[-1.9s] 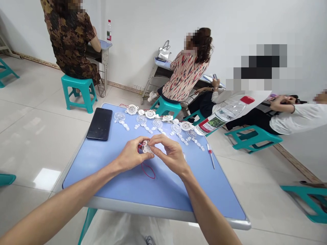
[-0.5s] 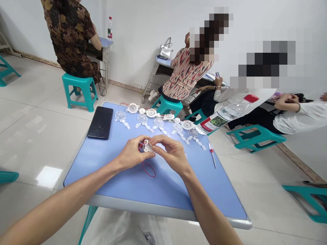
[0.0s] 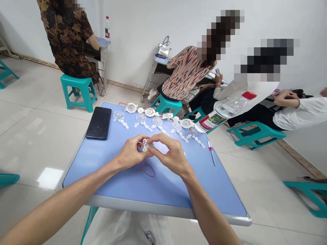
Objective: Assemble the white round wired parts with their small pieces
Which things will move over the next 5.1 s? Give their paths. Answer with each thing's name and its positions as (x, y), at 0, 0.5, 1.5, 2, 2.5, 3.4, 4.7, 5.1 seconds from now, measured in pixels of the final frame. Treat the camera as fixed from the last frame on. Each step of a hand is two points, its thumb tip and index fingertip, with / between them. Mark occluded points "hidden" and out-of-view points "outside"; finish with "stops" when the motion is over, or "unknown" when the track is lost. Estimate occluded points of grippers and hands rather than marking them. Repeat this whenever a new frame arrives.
left hand: (154, 152)/(153, 143) (154, 153)/(153, 139) (156, 150)/(153, 138) (155, 150)/(152, 138) (154, 151)/(150, 137) (155, 151)/(151, 137) (152, 156)/(152, 141) (153, 158)/(152, 142)
right hand: (150, 147)/(148, 145) (151, 145)/(148, 145) (151, 145)/(146, 144) (151, 144)/(146, 146) (153, 143)/(149, 143) (153, 144)/(148, 145) (121, 118)/(115, 122) (117, 121)/(112, 124)

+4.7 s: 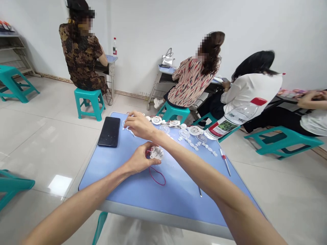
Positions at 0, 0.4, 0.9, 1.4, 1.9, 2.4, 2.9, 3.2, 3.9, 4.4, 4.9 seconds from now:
tiny white plastic piece: hidden hidden hidden hidden (125, 131) (161, 142) (165, 149) (165, 150) (162, 151) stops
right hand: (130, 126)/(125, 130) (126, 128)/(122, 132) (126, 129)/(121, 132) (123, 131)/(122, 135) (126, 131)/(124, 133) (160, 142)/(158, 141) (166, 153)/(165, 151) (166, 153)/(165, 148) (163, 154)/(162, 151) stops

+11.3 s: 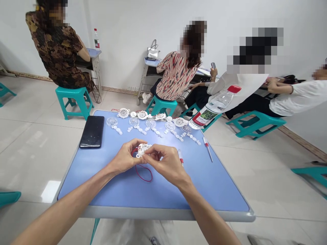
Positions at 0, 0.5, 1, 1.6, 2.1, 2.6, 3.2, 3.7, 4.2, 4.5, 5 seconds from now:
left hand: (151, 162)/(148, 145) (149, 161)/(148, 143) (149, 160)/(150, 143) (149, 161)/(145, 140) (150, 158)/(145, 146) (146, 161)/(143, 149) stops
right hand: (146, 156)/(144, 157) (149, 151)/(148, 150) (152, 146)/(150, 145) (151, 145)/(153, 146) (151, 148)/(154, 147) (147, 151)/(150, 150) (136, 135)/(134, 135) (122, 134)/(122, 134) (120, 133)/(121, 133) (122, 133)/(121, 133) (125, 132)/(122, 131)

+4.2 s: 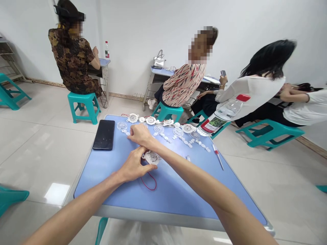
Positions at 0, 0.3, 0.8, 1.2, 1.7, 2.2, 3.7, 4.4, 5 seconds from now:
small white round piece: (128, 137) (129, 137) (133, 134) (152, 145) (158, 152) (155, 154) stops
right hand: (131, 136)/(131, 135) (132, 136)/(131, 136) (136, 135)/(133, 134) (152, 145)/(152, 143) (161, 156)/(159, 154) (156, 157)/(154, 155) stops

